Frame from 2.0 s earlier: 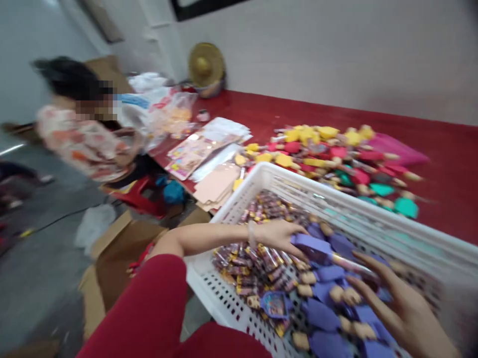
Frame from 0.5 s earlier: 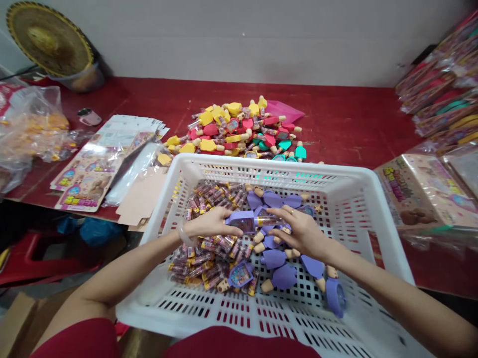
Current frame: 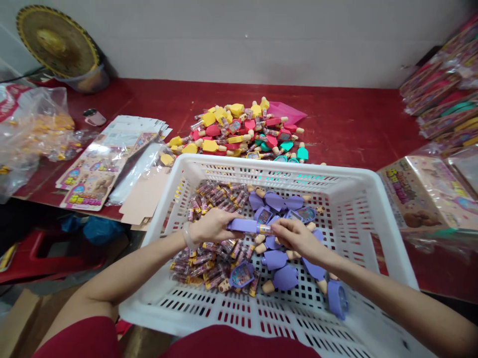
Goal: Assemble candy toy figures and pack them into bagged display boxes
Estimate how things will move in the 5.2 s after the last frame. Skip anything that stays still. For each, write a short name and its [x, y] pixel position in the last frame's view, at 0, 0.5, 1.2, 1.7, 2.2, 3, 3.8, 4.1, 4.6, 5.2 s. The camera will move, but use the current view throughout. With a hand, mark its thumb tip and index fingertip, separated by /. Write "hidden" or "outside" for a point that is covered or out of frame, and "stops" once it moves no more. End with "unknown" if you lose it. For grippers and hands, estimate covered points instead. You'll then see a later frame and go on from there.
purple toy figure with bear head: [243, 226] [246, 223] [246, 226] [249, 225] [249, 223] [251, 229] [253, 237] [252, 242] [254, 239] [255, 246]
candy tube with yellow cap: [267, 230] [272, 224] [273, 227] [279, 222] [278, 219] [275, 225] [273, 236] [273, 246] [275, 242] [279, 251]
left hand: [240, 235]/[243, 225] [247, 232]/[245, 228] [243, 231]/[241, 234] [247, 216]/[240, 229] [245, 209]/[237, 227] [249, 221]/[237, 233] [248, 248]/[243, 245] [247, 251]/[240, 252] [248, 249]/[253, 237] [250, 254]/[254, 242]
right hand: [269, 225]/[271, 238] [276, 228]/[271, 219] [272, 231]/[269, 229] [276, 228]/[273, 224] [279, 222]/[275, 216] [282, 228]/[278, 224] [279, 236]/[277, 238] [280, 246]/[277, 246] [280, 245]/[277, 241] [276, 269]/[282, 264]

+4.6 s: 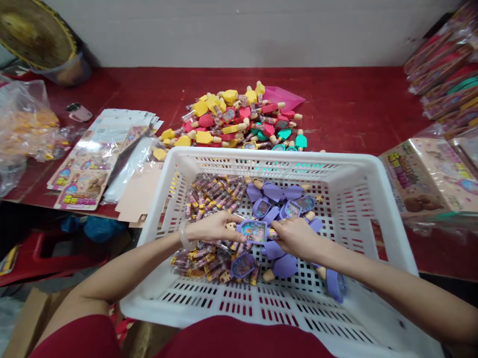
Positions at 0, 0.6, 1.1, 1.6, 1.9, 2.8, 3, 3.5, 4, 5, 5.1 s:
purple toy figure with bear head: [252, 232] [254, 239] [254, 233] [249, 242] [255, 233] [256, 236] [255, 235] [251, 239] [256, 227] [261, 242] [261, 251]
candy tube with yellow cap: [274, 234] [278, 242] [275, 235] [274, 246] [275, 233] [274, 241] [273, 242] [271, 244] [277, 225] [285, 240] [290, 249]
right hand: [279, 236]/[276, 233] [276, 260]/[281, 255] [282, 233]/[283, 235] [267, 263]/[278, 257] [277, 236]/[277, 233] [272, 248]/[272, 242] [270, 247]/[269, 241] [266, 253]/[269, 251] [283, 220]/[281, 224] [286, 239]/[285, 237] [288, 250]/[286, 243]

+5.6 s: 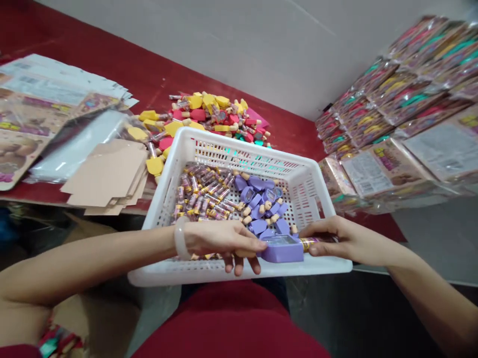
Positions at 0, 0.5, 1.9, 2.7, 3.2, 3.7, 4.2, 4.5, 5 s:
purple toy figure with bear head: [282, 248] [250, 318] [266, 167] [252, 123] [238, 148] [241, 147] [243, 138] hidden hidden
candy tube with yellow cap: [312, 244] [286, 325] [235, 198] [240, 149] [242, 168] [244, 167] [232, 130] hidden hidden
purple toy figure with bear head: hidden hidden hidden hidden hidden hidden [250, 177] [237, 179] [215, 173]
candy tube with yellow cap: hidden hidden hidden hidden hidden hidden hidden [242, 171] [234, 179]
left hand: [276, 255]/[259, 268] [234, 313]/[223, 324] [312, 153]/[298, 148] [301, 88]/[288, 102] [252, 118]/[246, 129] [255, 119]/[250, 127] [259, 178]/[255, 171] [244, 186]/[238, 176] [226, 171]/[220, 171]
right hand: [307, 251]/[299, 248] [288, 356]/[283, 336] [276, 206]/[272, 192] [258, 146]/[256, 144] [248, 166]/[250, 168] [251, 163]/[248, 160] [253, 164]/[249, 162] [246, 168]/[240, 168] [233, 179]/[229, 175]

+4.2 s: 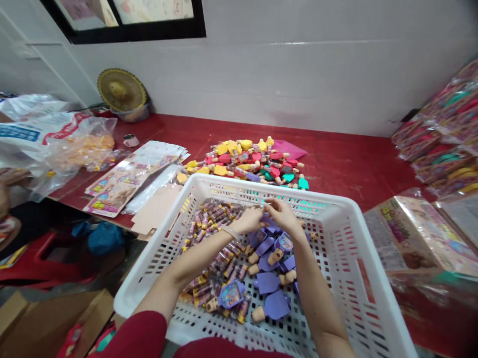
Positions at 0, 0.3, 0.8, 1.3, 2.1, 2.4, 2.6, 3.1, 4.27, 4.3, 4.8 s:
purple toy figure with bear head: [266, 219] [248, 220] [224, 214] [227, 228] [238, 269] [241, 267] [241, 263] [241, 264] [253, 178] stops
candy tube with yellow cap: hidden [259, 210] [248, 219] [251, 225] [256, 265] [257, 265] [258, 263] [257, 263] [239, 175] [239, 175] hidden
purple toy figure with bear head: hidden hidden hidden hidden [253, 218] [253, 218] [253, 218] [253, 218] [266, 217] [266, 217] [223, 209]
left hand: [272, 222]/[267, 214] [250, 231]/[243, 219] [221, 216]/[223, 214] [225, 224]/[224, 230] [244, 262]/[235, 280] [243, 273]/[240, 268] [244, 266]/[241, 261] [236, 264]/[241, 255] [255, 230]/[264, 225] [255, 231]/[263, 225] [229, 209]/[231, 210]
right hand: [263, 205]/[262, 202] [259, 208]/[255, 207] [244, 220]/[241, 215] [247, 229]/[243, 222] [258, 255]/[259, 261] [261, 268]/[261, 267] [261, 259]/[260, 259] [253, 269]/[257, 268] [269, 214]/[267, 207] [269, 215]/[267, 209] [238, 215]/[232, 213]

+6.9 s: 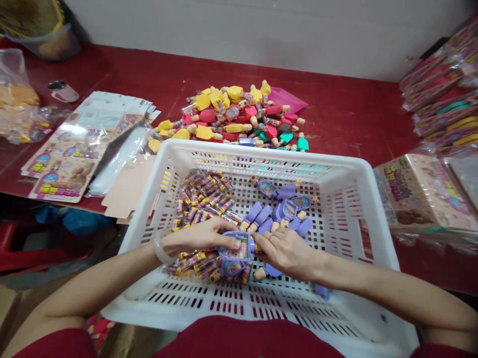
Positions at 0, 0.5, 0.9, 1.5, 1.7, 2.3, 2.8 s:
purple toy figure with bear head: [236, 246] [239, 234] [240, 232] [241, 241] [240, 238] [242, 249] [241, 240]
candy tube with yellow cap: [258, 248] [260, 229] [262, 232] [263, 234] [266, 239] [267, 252] [265, 252]
left hand: [245, 247]/[242, 248] [246, 252]/[248, 230] [244, 245]/[245, 228] [239, 247]/[249, 233] [238, 244]/[246, 231] [242, 258]/[249, 240] [244, 253]/[249, 231]
right hand: [256, 248]/[253, 237] [268, 219]/[268, 227] [263, 222]/[267, 229] [263, 227]/[265, 233] [261, 235]/[258, 231] [258, 254]/[250, 243] [262, 244]/[247, 229]

